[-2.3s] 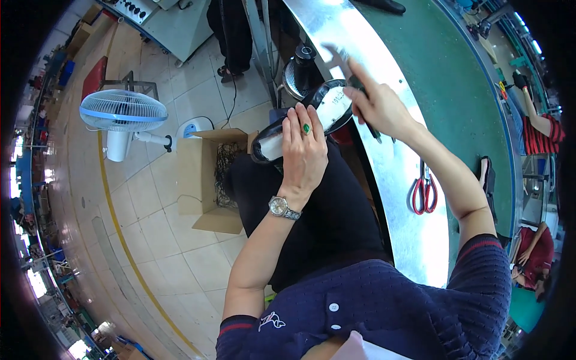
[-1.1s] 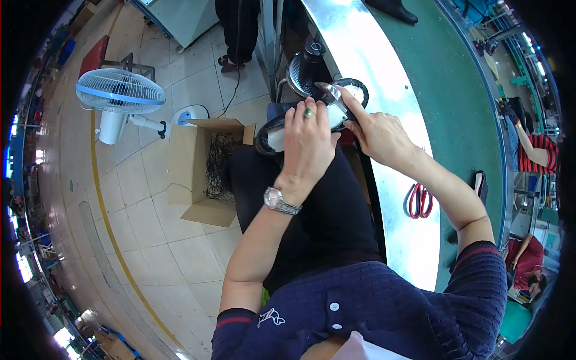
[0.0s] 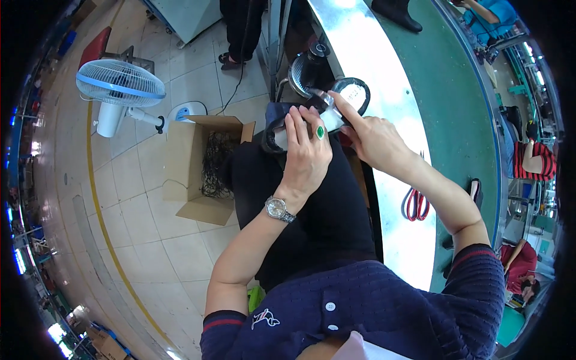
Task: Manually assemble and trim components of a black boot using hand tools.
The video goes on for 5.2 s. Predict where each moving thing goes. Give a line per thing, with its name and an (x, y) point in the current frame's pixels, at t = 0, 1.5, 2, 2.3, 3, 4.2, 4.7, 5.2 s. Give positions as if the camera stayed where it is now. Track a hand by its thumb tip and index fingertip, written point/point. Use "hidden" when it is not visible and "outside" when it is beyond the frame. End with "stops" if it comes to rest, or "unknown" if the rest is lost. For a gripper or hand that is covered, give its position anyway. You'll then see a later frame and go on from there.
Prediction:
black ankle boot: (317, 117) (317, 126) (264, 181) (275, 185) (285, 182) (284, 186) (283, 187) (288, 183)
green-handled lasting pliers: (340, 114) (321, 125) (335, 177) (291, 195) (292, 206) (272, 162) (264, 183) (313, 196)
left hand: (310, 136)/(310, 109) (296, 157)/(268, 100) (253, 191)/(242, 177) (248, 196)/(250, 196) (246, 189)/(270, 172) (274, 180)/(266, 153) (278, 190)/(269, 159) (247, 193)/(281, 177)
right hand: (350, 130)/(336, 93) (329, 135)/(315, 101) (337, 195)/(327, 158) (311, 209)/(284, 179) (331, 211)/(286, 194) (294, 165)/(253, 147) (294, 183)/(254, 165) (332, 195)/(291, 203)

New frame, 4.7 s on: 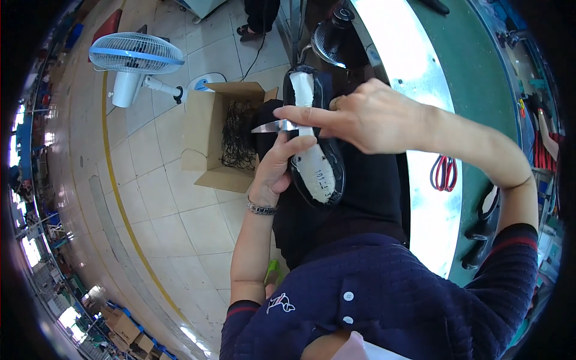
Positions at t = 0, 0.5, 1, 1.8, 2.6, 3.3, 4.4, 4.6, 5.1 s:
green-handled lasting pliers: (297, 126) (349, 143) (347, 144) (318, 121) (340, 151) (292, 188) (310, 175) (294, 178) (311, 143)
left hand: (309, 140)/(298, 113) (275, 146)/(310, 131) (276, 151)/(312, 138) (308, 143)/(309, 123) (288, 150)/(298, 125) (306, 157)/(284, 131) (327, 178)/(305, 143) (329, 179)/(320, 151) (320, 177)/(290, 126)
right hand: (329, 127)/(286, 105) (369, 143)/(325, 150) (358, 154)/(320, 160) (334, 131)/(295, 112) (363, 135)/(318, 135) (334, 162)/(266, 169) (340, 164)/(283, 161) (340, 158)/(278, 155) (337, 136)/(291, 119)

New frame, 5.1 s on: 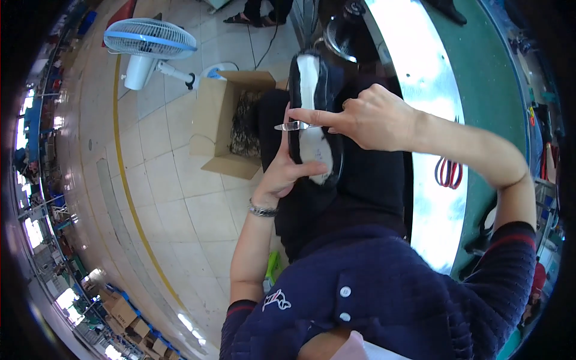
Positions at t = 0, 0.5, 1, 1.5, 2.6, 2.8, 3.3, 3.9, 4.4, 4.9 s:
black ankle boot: (315, 119) (316, 122) (339, 163) (340, 169) (354, 167) (371, 180) (365, 156) (363, 146) (501, 162) (493, 150)
green-handled lasting pliers: (311, 125) (414, 136) (390, 193) (387, 196) (426, 140) (434, 147) stops
left hand: (321, 162)/(295, 113) (337, 143)/(316, 98) (343, 179)/(328, 114) (352, 143)/(345, 135) (332, 141)/(334, 125) (344, 153)/(344, 134) (336, 140)/(304, 88) (357, 100)/(325, 72) (360, 113)/(352, 102) (341, 130)/(338, 123)
right hand: (339, 122)/(293, 102) (418, 132)/(401, 134) (378, 176)/(377, 204) (366, 186)/(394, 212) (418, 152)/(424, 133) (379, 194)/(381, 179) (395, 212)/(402, 175) (386, 203)/(403, 159) (515, 166)/(520, 165) (485, 79)/(486, 80)

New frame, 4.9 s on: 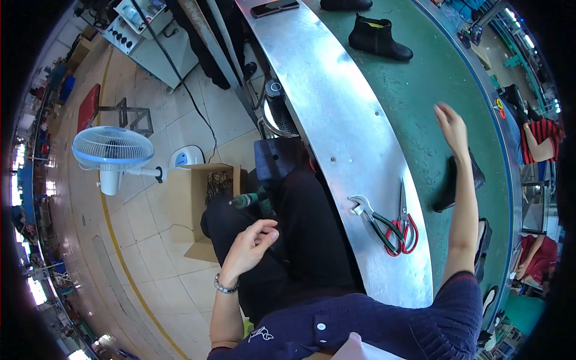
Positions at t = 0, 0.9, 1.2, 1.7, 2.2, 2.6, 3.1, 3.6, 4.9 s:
black ankle boot: (378, 40) (396, 88) (313, 265) (279, 263) (277, 272) (276, 267) (274, 258) (257, 236) (251, 239)
green-handled lasting pliers: (376, 220) (376, 220) (376, 220) (376, 220) (376, 220) (376, 220) (376, 220) (376, 220) (247, 218)
thin black string: hidden hidden hidden hidden hidden hidden hidden (265, 260) (241, 220)
left hand: (273, 236)/(273, 226) (271, 253)/(265, 227) (313, 291)/(295, 223) (290, 291)/(263, 242) (281, 267)/(275, 238) (279, 256)/(272, 245) (247, 239)/(266, 234) (272, 273)/(235, 227) (222, 196)/(225, 180)
right hand: (435, 110)/(438, 108) (434, 44)/(426, 51) (334, 206)/(326, 210) (279, 275)/(276, 228) (286, 299)/(282, 241) (281, 290)/(279, 240) (287, 298)/(284, 252) (293, 255)/(287, 214) (254, 228)/(250, 192)

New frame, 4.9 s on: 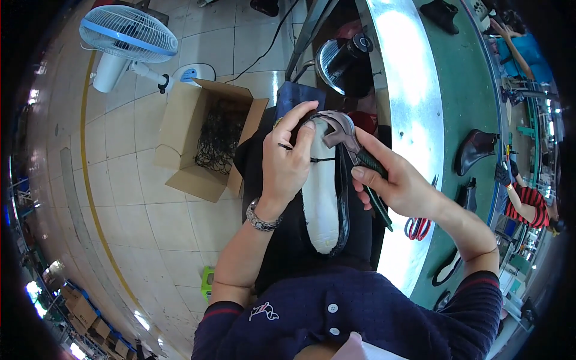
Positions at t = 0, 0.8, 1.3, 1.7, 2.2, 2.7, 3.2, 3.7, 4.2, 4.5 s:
black ankle boot: (322, 184) (320, 181) (318, 182) (313, 183) (319, 186) (309, 187) (317, 184) (330, 241) (330, 241) (389, 226)
green-handled lasting pliers: (360, 160) (351, 136) (354, 120) (408, 154) (405, 177) stops
red-handled scissors: (420, 220) (420, 220) (420, 220) (420, 220) (424, 212) (405, 248) (355, 238) (358, 237) (417, 228) (417, 233)
thin black string: (320, 159) (318, 157) (314, 154) (308, 154) (317, 152) (295, 148) (317, 150) hidden hidden hidden
left hand: (309, 123)/(314, 106) (309, 122)/(311, 105) (303, 124)/(304, 102) (306, 165)/(279, 115) (303, 150)/(294, 119) (286, 137)/(279, 117) (304, 151)/(301, 148) (316, 249)/(330, 251) (216, 167)/(190, 151) (374, 182)/(385, 157)
right hand: (354, 174)/(347, 132) (360, 152)/(346, 103) (350, 145)/(339, 92) (395, 166)/(412, 137) (416, 221)/(426, 216) (409, 257)/(383, 226) (356, 219)/(343, 247) (357, 226)/(347, 240) (413, 233)/(421, 232) (414, 196)/(423, 189)

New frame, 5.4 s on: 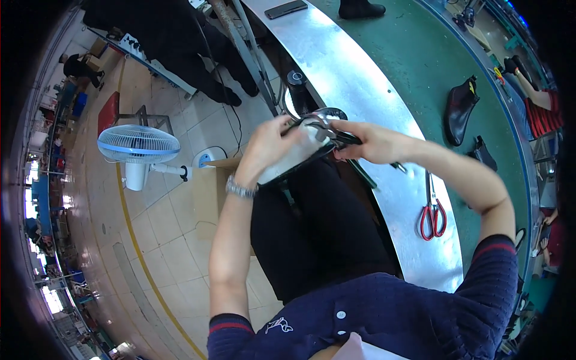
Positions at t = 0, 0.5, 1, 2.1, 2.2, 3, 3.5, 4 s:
black ankle boot: (301, 148) (289, 152) (275, 149) (277, 154) (273, 155) (274, 153) (261, 158) (254, 160)
green-handled lasting pliers: (344, 141) (331, 144) (325, 130) (329, 125) (322, 119) (315, 162) (311, 147) (305, 138)
left hand: (307, 138)/(287, 117) (313, 165)/(293, 130) (313, 161)/(297, 132) (314, 157)/(296, 132) (314, 157)/(295, 133) (280, 147)/(266, 125) (290, 168)/(275, 140) (287, 165)/(281, 142)
right hand: (341, 152)/(329, 122) (341, 154)/(325, 128) (326, 134)/(311, 108) (331, 130)/(322, 101) (328, 131)/(317, 99) (310, 164)/(303, 155) (321, 161)/(302, 136) (319, 147)/(297, 115)

